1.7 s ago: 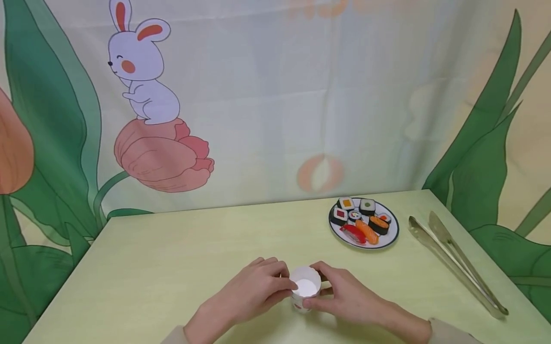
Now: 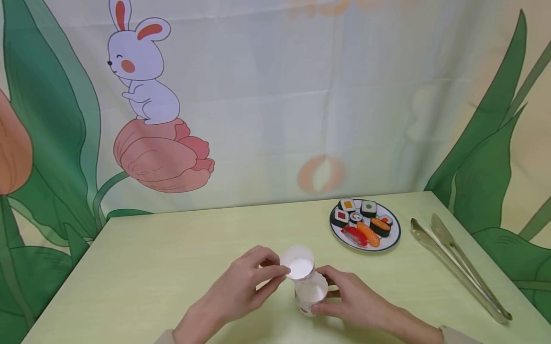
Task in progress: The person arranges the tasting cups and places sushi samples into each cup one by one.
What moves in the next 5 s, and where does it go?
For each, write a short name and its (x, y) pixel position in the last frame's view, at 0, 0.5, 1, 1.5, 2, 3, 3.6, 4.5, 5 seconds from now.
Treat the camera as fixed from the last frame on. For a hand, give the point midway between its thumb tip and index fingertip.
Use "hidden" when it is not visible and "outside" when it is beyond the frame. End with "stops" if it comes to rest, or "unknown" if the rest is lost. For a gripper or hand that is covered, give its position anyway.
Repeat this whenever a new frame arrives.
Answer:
white paper tasting cup: (298, 264) (286, 258) (274, 256) (265, 256) (253, 260) (239, 262) stops
left hand: (279, 265) (270, 258) (259, 256) (251, 255) (242, 256) (229, 257) (229, 258) (269, 262) (290, 277)

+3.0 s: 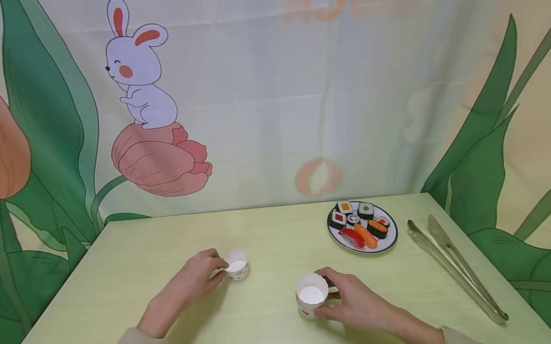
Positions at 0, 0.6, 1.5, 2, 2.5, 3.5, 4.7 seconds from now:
white paper tasting cup: hidden hidden hidden (311, 290) (311, 291) (314, 286) (301, 270)
left hand: (227, 259) (227, 261) (267, 264) (287, 279) (289, 286) (291, 281) (282, 266)

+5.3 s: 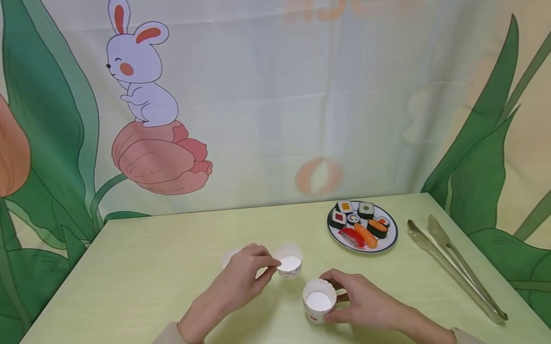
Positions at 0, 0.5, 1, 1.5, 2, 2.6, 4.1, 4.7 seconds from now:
white paper tasting cup: (288, 261) (278, 260) (272, 261) stops
left hand: (272, 257) (263, 256) (257, 255) (253, 255) (253, 254) (262, 256) (301, 284) (301, 289)

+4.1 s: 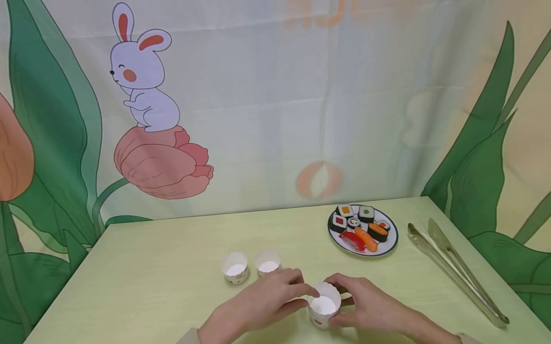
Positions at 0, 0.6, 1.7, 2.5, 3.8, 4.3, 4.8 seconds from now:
white paper tasting cup: (325, 301) (324, 300) (324, 297) (324, 293) (310, 262) (304, 258) (302, 257)
left hand: (302, 287) (302, 293) (301, 290) (301, 286) (292, 262) (290, 257) (289, 257)

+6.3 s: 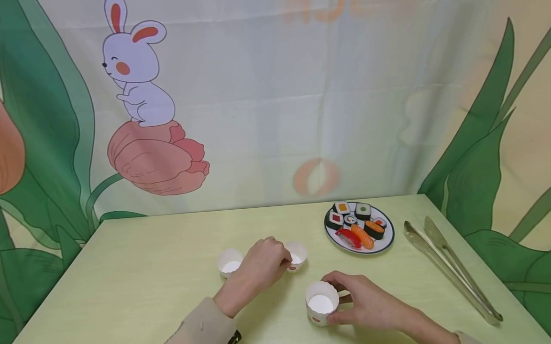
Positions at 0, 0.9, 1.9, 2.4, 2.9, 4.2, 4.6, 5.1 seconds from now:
left hand: (281, 255) (283, 257) (291, 263) (295, 269) (301, 286) (303, 293) (304, 290) (305, 286)

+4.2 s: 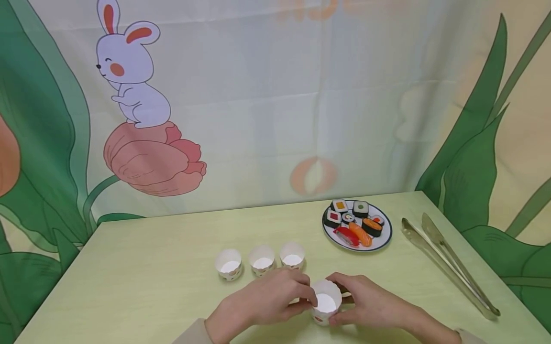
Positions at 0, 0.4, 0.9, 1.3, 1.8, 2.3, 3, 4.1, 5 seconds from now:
white paper tasting cup: (325, 298) (326, 297) (327, 294) (328, 292) (329, 284) (327, 277) (322, 264) (321, 260) (323, 257)
left hand: (301, 292) (302, 289) (303, 284) (303, 283) (305, 277) (304, 271) (301, 260) (303, 257) (305, 251)

